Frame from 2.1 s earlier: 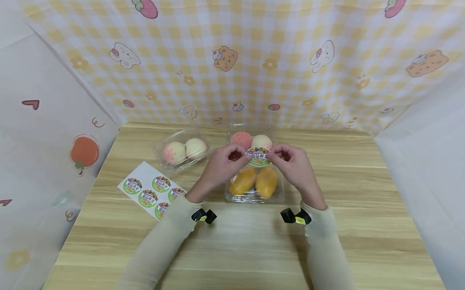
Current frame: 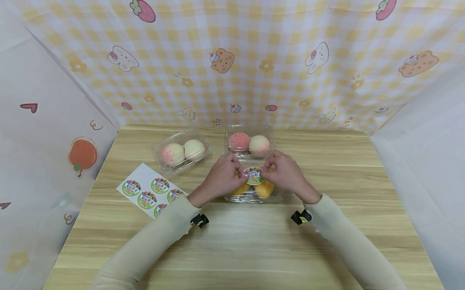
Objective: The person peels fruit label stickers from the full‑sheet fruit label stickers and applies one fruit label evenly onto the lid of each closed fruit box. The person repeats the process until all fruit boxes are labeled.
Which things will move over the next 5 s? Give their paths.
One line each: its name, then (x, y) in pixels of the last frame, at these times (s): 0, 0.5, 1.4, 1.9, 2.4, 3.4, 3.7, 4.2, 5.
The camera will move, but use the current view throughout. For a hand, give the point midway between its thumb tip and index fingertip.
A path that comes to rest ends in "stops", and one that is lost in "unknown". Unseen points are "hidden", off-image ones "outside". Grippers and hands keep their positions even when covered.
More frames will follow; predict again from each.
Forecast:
round fruit label sticker: (254, 176) (253, 176) (253, 175) (253, 176) (253, 177) (253, 176) (253, 176) (255, 177) (266, 176)
clear plastic box of mangoes: (253, 185) (253, 185) (253, 185) (253, 185) (253, 185) (253, 185) (253, 183) (254, 183) (265, 184)
left hand: (242, 182) (241, 181) (249, 175) (247, 178) (236, 176) (226, 186) (227, 188) (228, 188) (239, 186)
right hand: (262, 175) (261, 176) (253, 177) (252, 179) (261, 179) (278, 188) (278, 191) (279, 192) (289, 194)

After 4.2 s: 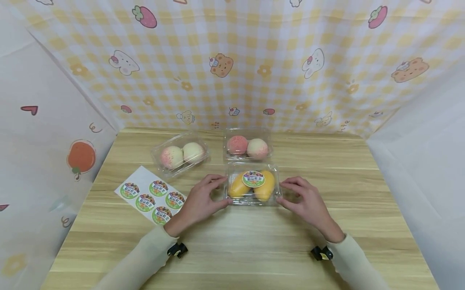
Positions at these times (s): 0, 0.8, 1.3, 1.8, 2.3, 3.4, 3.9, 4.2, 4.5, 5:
round fruit label sticker: (253, 179) (264, 178) (272, 178) (278, 179) (286, 179) (299, 178) (301, 175) (303, 173) (305, 171) (308, 168)
clear plastic box of mangoes: (252, 185) (263, 186) (270, 186) (276, 186) (284, 187) (296, 185) (299, 182) (301, 180) (302, 177) (305, 174)
left hand: (227, 190) (238, 188) (246, 187) (252, 188) (261, 188) (272, 185) (276, 181) (278, 179) (280, 177) (283, 173)
right hand: (277, 194) (286, 196) (294, 197) (301, 199) (311, 199) (322, 198) (325, 196) (327, 194) (328, 192) (331, 188)

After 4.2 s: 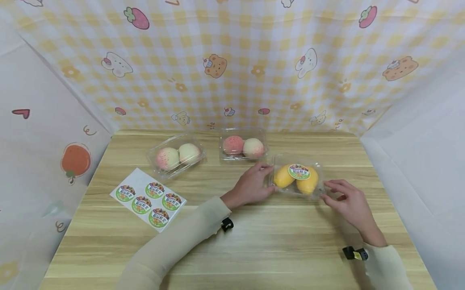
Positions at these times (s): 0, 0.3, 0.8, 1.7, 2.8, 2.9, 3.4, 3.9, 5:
round fruit label sticker: (299, 172) (300, 170) (303, 166) (306, 160) (311, 152) stops
clear plastic box of mangoes: (296, 179) (298, 176) (301, 173) (304, 166) (308, 158) stops
left hand: (274, 178) (275, 176) (279, 172) (283, 163) (287, 153) (287, 152) (287, 150) (281, 167) (220, 159)
right hand: (322, 192) (324, 190) (326, 186) (329, 177) (332, 169) (332, 167) (333, 167) (334, 167) (277, 161)

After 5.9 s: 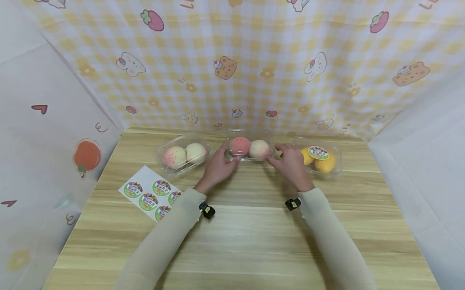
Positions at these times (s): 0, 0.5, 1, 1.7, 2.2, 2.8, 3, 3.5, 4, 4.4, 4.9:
clear plastic box with pink and white peaches: (249, 147) (250, 147) (250, 150) (250, 157) (251, 164) (251, 170) (251, 173) (251, 178) stops
left hand: (229, 148) (231, 148) (231, 150) (230, 158) (230, 166) (228, 174) (227, 178) (227, 183) (226, 186) (226, 186) (220, 190)
right hand: (268, 153) (268, 155) (269, 157) (269, 167) (269, 175) (271, 182) (272, 185) (273, 191) stops

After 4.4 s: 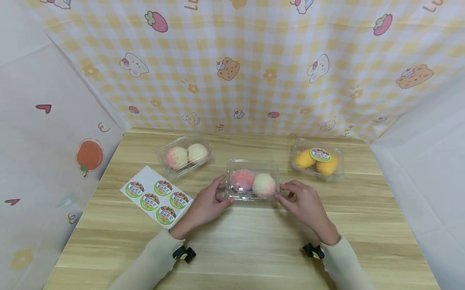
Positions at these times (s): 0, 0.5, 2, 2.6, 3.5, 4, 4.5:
left hand: (227, 187) (222, 190) (183, 194) (149, 187) (120, 191) stops

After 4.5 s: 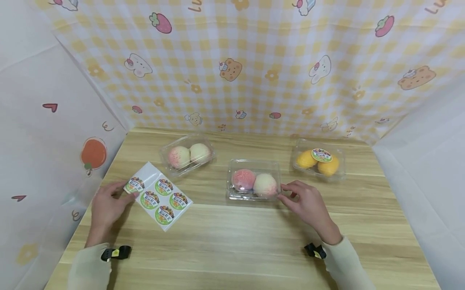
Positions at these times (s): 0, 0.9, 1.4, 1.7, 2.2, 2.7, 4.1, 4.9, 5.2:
sheet of fruit label stickers: (158, 194) (155, 192) (162, 191) (171, 191) (188, 188) (201, 187) (252, 193) (258, 192) (254, 192)
left hand: (125, 189) (126, 178) (134, 175) (145, 174) (168, 176) (183, 178) (237, 185) (247, 180) (249, 176)
right hand: (278, 193) (278, 194) (278, 194) (278, 194) (278, 194) (278, 193) (282, 188) (266, 173) (259, 173)

